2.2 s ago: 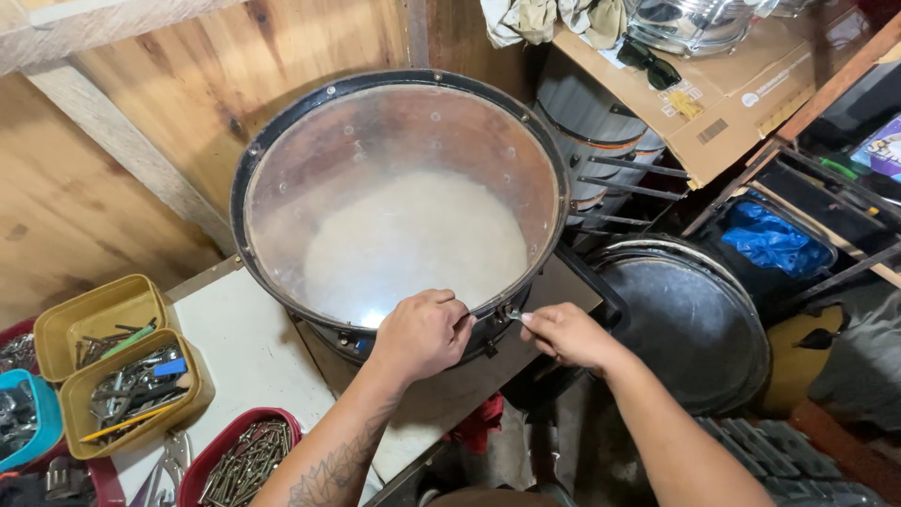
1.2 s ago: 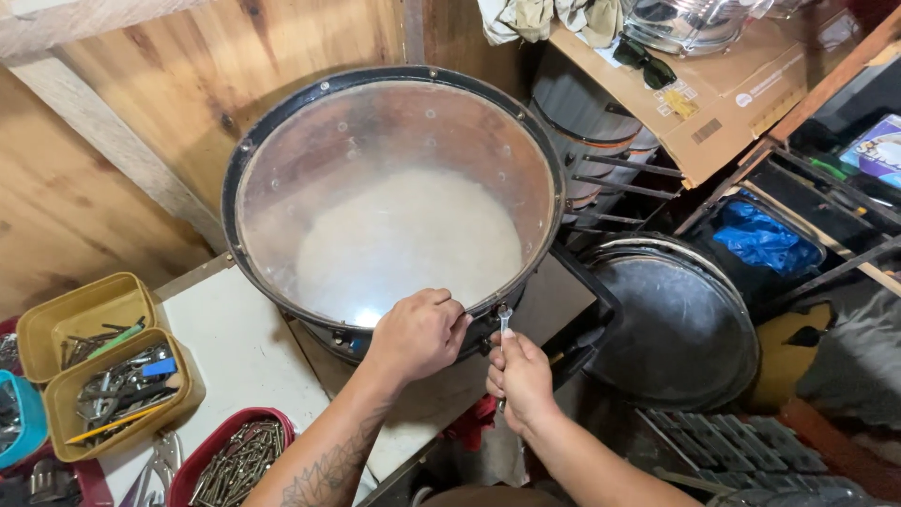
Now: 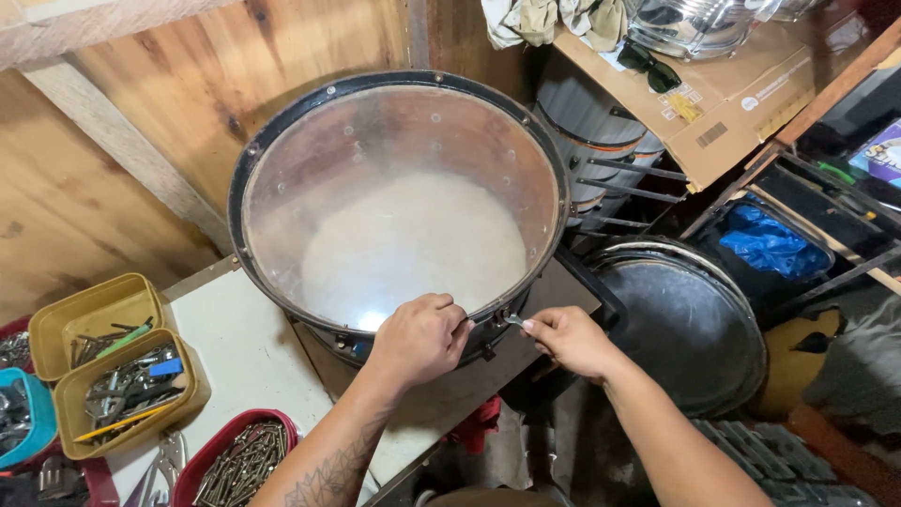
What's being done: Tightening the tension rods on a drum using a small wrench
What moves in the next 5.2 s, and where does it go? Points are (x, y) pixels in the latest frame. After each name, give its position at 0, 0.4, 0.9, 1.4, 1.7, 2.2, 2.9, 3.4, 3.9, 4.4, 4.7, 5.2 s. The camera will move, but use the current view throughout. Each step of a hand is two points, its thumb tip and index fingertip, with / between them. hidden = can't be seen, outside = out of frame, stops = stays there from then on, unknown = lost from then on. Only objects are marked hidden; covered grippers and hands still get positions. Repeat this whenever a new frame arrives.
black drum with clear head: (400, 213) (399, 212) (401, 214) (411, 228) (419, 230) (414, 227) (417, 222) (417, 228) (415, 229) (418, 225) stops
small silver wrench: (524, 325) (511, 335) (584, 283) (555, 304) (547, 351) (567, 321) (566, 311) (585, 315) (585, 314) (584, 315) (577, 328) (544, 340)
left hand: (462, 326)/(455, 328) (467, 322)/(450, 331) (476, 346)/(460, 311) (436, 354)/(432, 344) (361, 323)/(348, 348) (432, 334)/(421, 335) (479, 344)/(455, 346) (472, 344)/(456, 347) (472, 342)/(453, 351) (474, 342)/(453, 350) stops
right hand: (525, 324)/(521, 337) (514, 335)/(503, 342) (568, 280)/(576, 311) (526, 282)/(538, 304) (549, 350)/(524, 363) (566, 319)/(582, 343) (565, 312)/(570, 323) (598, 317)/(590, 309) (598, 319)/(594, 308) (594, 321)/(595, 310) (584, 341)/(590, 337) (539, 367)/(529, 356)

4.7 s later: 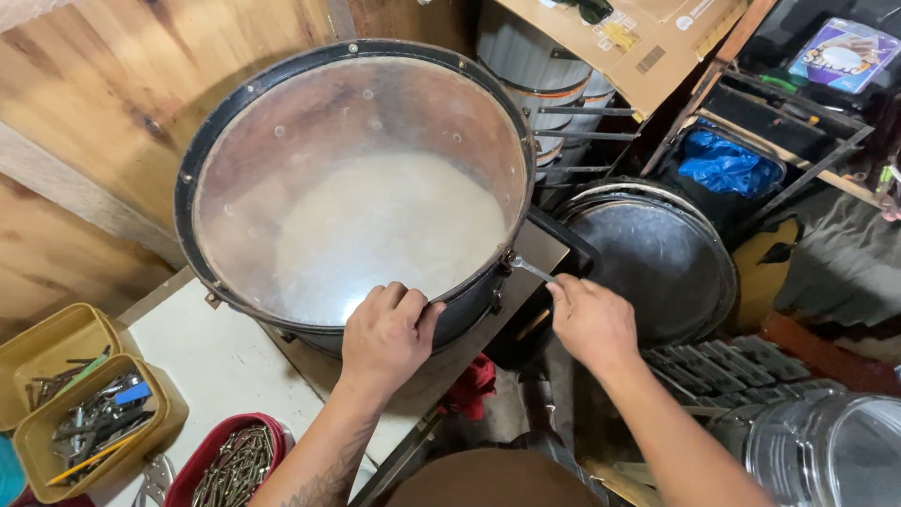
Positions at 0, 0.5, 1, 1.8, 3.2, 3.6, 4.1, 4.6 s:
small silver wrench: (542, 276) (511, 294) (492, 292) (541, 282) (527, 291) (494, 287) (512, 296) (542, 275)
right hand: (550, 288)/(557, 283) (510, 321)/(499, 312) (483, 312)/(473, 306) (556, 290)/(550, 287) (540, 312)/(524, 313) (475, 313)/(470, 302) (511, 317)/(496, 310) (558, 283)/(551, 273)

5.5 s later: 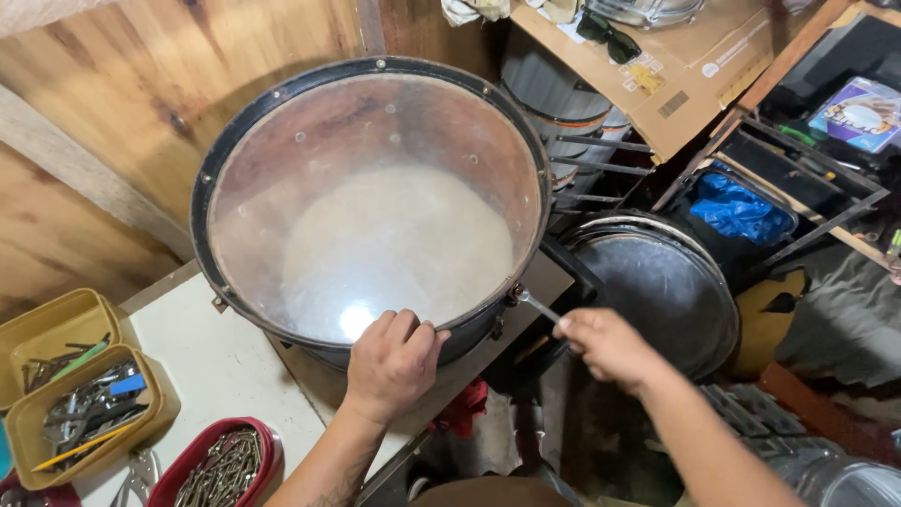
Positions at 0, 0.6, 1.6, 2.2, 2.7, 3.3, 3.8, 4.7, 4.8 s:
small silver wrench: (546, 313) (508, 323) (550, 315) (551, 296) (547, 282) (545, 311) (513, 328) (547, 304) (550, 304)
right hand: (562, 324)/(554, 331) (497, 351)/(488, 343) (566, 330)/(557, 333) (566, 303)/(563, 304) (564, 281)/(563, 282) (567, 325)/(555, 332) (509, 357)/(498, 348) (566, 315)/(560, 321) (567, 311)/(561, 321)

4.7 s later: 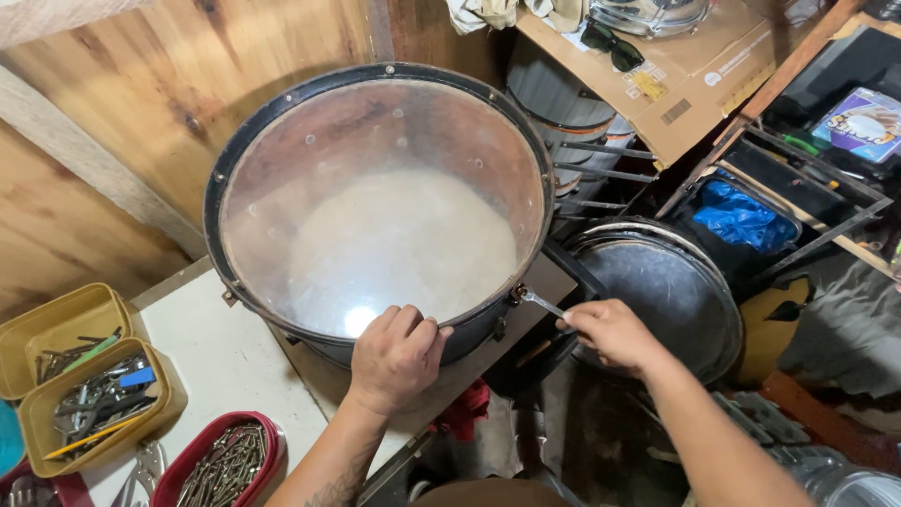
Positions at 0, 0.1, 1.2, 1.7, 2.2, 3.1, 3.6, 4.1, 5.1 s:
black drum with clear head: (379, 213) (379, 214) (383, 211) (381, 209) (377, 213) (374, 222) (351, 227) stops
small silver wrench: (549, 307) (551, 307) (550, 283) (551, 288) (532, 326) (551, 270) (586, 298) (544, 287) (552, 275)
left hand: (446, 330)/(428, 334) (446, 330)/(428, 333) (446, 328)/(429, 331) (446, 323)/(424, 339) (447, 324)/(423, 345) (425, 356)/(410, 341) (296, 297)/(284, 317) (199, 261)/(154, 267) (187, 262)/(184, 264)
right hand: (567, 318)/(561, 324) (568, 314)/(562, 324) (568, 282)/(564, 283) (566, 286)/(566, 291) (543, 346)/(529, 354) (563, 289)/(549, 294) (596, 317)/(584, 325) (559, 297)/(551, 306) (568, 279)/(566, 286)

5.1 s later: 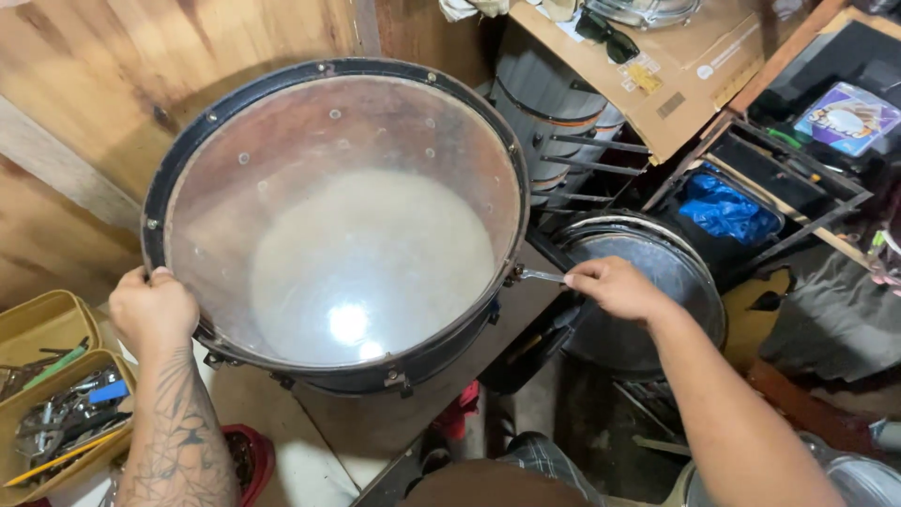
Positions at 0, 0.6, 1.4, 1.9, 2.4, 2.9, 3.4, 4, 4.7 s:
small silver wrench: (550, 277) (508, 312) (552, 299) (552, 285) (549, 271) (545, 301) (514, 319) (542, 305) (548, 277)
right hand: (568, 281)/(565, 288) (501, 340)/(490, 330) (566, 318)/(552, 319) (570, 287)/(565, 296) (570, 268)/(560, 273) (563, 314)/(555, 324) (513, 344)/(496, 340) (558, 321)/(545, 321) (570, 274)/(562, 276)

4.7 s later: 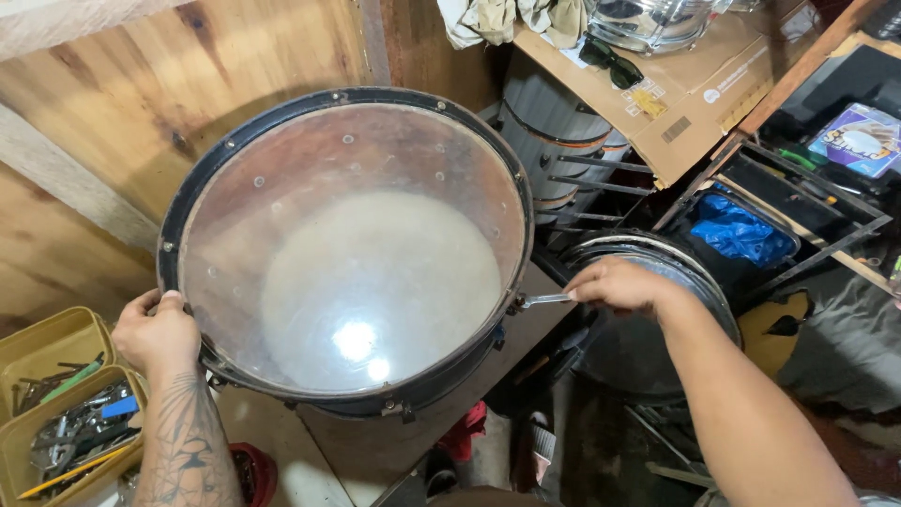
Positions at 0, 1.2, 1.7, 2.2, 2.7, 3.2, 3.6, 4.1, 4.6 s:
small silver wrench: (552, 299) (539, 333) (548, 330) (555, 309) (554, 318) (523, 339) (541, 330) (552, 314) (529, 337)
right hand: (574, 297)/(566, 298) (548, 359)/(534, 371) (565, 345)/(556, 369) (569, 308)/(570, 324) (569, 320)/(571, 344) (524, 363)/(503, 370) (554, 354)/(537, 359) (570, 322)/(561, 329) (529, 363)/(517, 377)

